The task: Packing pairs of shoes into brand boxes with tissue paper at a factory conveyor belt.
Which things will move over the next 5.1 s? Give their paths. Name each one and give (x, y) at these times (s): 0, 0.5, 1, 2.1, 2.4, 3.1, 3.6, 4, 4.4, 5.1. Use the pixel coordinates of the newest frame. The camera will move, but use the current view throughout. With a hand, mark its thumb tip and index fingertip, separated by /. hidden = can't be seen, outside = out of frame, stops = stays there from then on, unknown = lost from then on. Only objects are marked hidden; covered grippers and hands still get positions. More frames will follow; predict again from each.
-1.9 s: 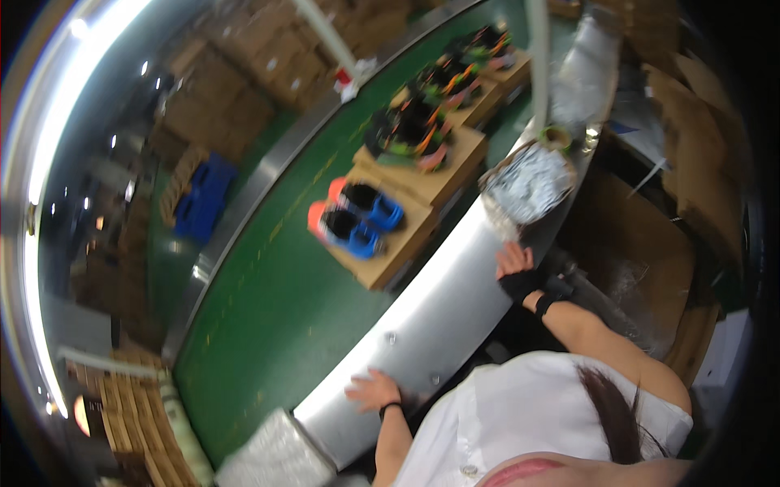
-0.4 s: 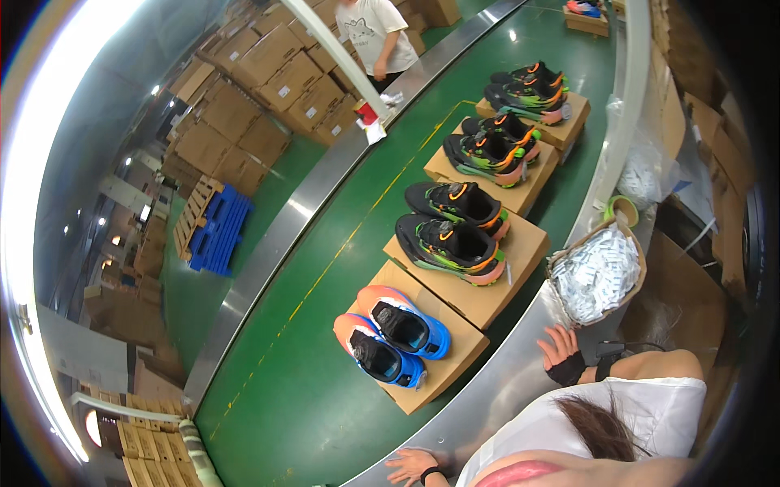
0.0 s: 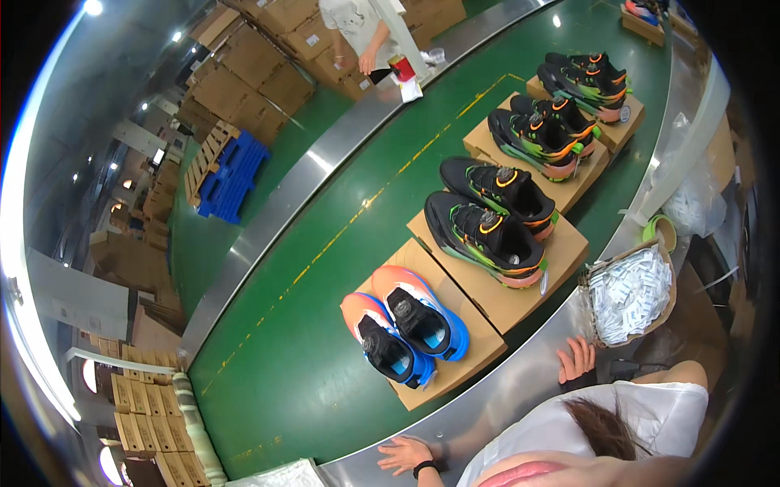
blue and orange sneaker: (386, 342) (386, 342) (386, 342) (386, 342) (386, 342) (386, 342) (386, 342) (385, 354) (438, 418) (531, 413)
blue and orange sneaker: (420, 314) (420, 314) (420, 314) (420, 314) (420, 314) (420, 314) (420, 314) (423, 326) (430, 382) (527, 384)
brown 361° kids shoebox: (436, 335) (436, 335) (436, 335) (436, 335) (436, 335) (436, 335) (436, 335) (436, 335) (436, 335) (458, 270)
right hand: (564, 369)/(560, 357) (568, 372)/(565, 358) (573, 362)/(571, 347) (580, 348)/(577, 331) (582, 344)/(580, 327) (590, 338)/(587, 323) (579, 316)/(578, 302) (399, 353)/(385, 329) (459, 407)/(447, 381) (545, 335)/(530, 312)

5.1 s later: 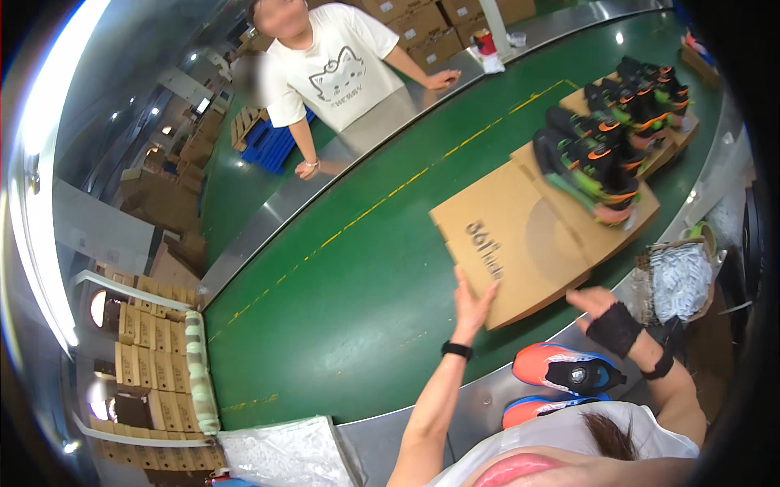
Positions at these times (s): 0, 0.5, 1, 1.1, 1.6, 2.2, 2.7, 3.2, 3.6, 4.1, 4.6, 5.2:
brown 361° kids shoebox: (509, 243) (540, 226) (503, 276) (499, 275) (501, 268) (503, 264) (496, 250) (470, 290) (475, 281) (520, 247) (497, 273) (497, 273)
left hand: (495, 286)/(461, 265) (526, 273)/(493, 251) (482, 336)/(473, 317) (497, 348)/(482, 325) (539, 361)/(518, 322) (541, 355)/(522, 324) (518, 340)/(498, 304) (392, 384)/(379, 371) (399, 365)/(395, 349) (455, 350)/(445, 329) (395, 395)/(387, 386) (306, 452)/(308, 451)
right hand: (582, 327)/(574, 299) (569, 285)/(554, 261) (547, 354)/(540, 308) (547, 353)/(545, 308) (543, 347)/(565, 294) (550, 355)/(560, 299) (543, 340)/(550, 284) (591, 290)/(594, 268) (601, 263)/(604, 261) (676, 259)/(679, 248) (675, 277)/(680, 272) (689, 248)/(689, 239)

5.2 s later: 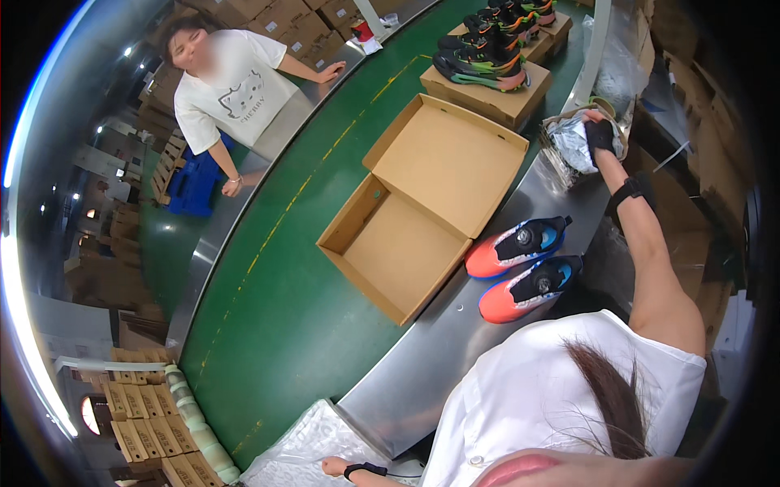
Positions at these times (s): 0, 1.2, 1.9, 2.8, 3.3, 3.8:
blue and orange sneaker: (529, 287) (529, 287) (529, 287) (529, 287) (524, 296) (361, 238)
patterned white tissue paper sheet: (311, 450) (315, 444) (337, 295) (420, 184) (396, 196) (397, 202)
left hand: (326, 456)/(328, 454) (311, 478)/(311, 486) (342, 261)/(330, 247) (328, 317)/(347, 321) (350, 302)/(357, 296) (354, 335)/(354, 326)
right hand: (581, 118)/(578, 112) (427, 309)/(427, 304) (396, 235)/(398, 237) (540, 124)/(556, 111) (555, 300)/(537, 265) (373, 237)/(383, 234)

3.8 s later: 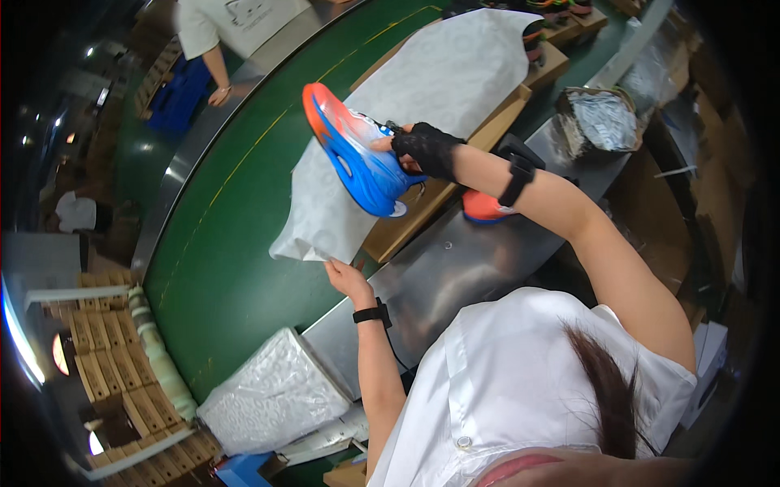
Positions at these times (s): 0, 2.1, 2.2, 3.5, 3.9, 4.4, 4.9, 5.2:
blue and orange sneaker: (490, 205) (357, 289) (349, 294) hidden hidden hidden hidden hidden
brown 361° kids shoebox: (433, 195) (433, 195) (433, 195) (433, 195) (433, 195) (335, 172) (352, 187) (359, 187)
patterned white tissue paper sheet: (402, 128) (326, 200) (324, 198) (338, 195) (343, 198) (344, 230) hidden hidden
left hand: (333, 260)/(334, 251) (370, 315)/(338, 303) (364, 319)/(337, 310) (333, 227)/(315, 212) (358, 225)/(322, 216) (338, 226)/(325, 220) (328, 241)/(338, 238) (335, 246)/(346, 245)
right hand: (380, 150)/(389, 151) (356, 200)/(353, 158) (360, 194)/(359, 149) (386, 243)/(377, 232) (448, 219)/(446, 217) (421, 191)/(406, 160) (413, 212)/(388, 209) (420, 213)/(396, 208)

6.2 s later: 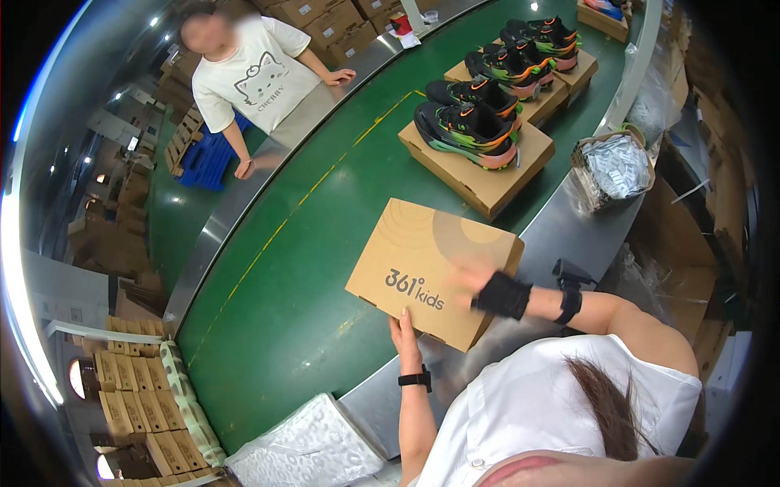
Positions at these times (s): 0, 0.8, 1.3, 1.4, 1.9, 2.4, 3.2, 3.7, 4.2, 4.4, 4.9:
brown 361° kids shoebox: (434, 273) (328, 416) hidden hidden hidden hidden outside hidden hidden hidden hidden
pair of black and green sneakers: (468, 121) (468, 121) (468, 121) (468, 121) (468, 121) (454, 142) (458, 320) (475, 337) stops
brown 361° kids shoebox: (478, 163) (478, 163) (478, 163) (478, 163) (478, 163) (478, 163) (478, 163) (477, 159) (464, 175) (444, 221) (444, 218)
left hand: (406, 313)/(398, 308) (344, 471)/(340, 446) outside outside outside outside (398, 342)/(386, 336) (467, 297)/(451, 306) (449, 283)/(425, 264) (426, 294)/(398, 268) (350, 329)/(341, 324)
right hand: (464, 300)/(451, 278) (463, 293)/(460, 275) (478, 297)/(474, 276) (479, 295)/(475, 274) (478, 269)/(474, 256) (475, 138)/(480, 120) (500, 292)/(501, 288) (454, 226)/(441, 214) (439, 254)/(429, 238) (425, 274)/(417, 250) (518, 186)/(515, 183)

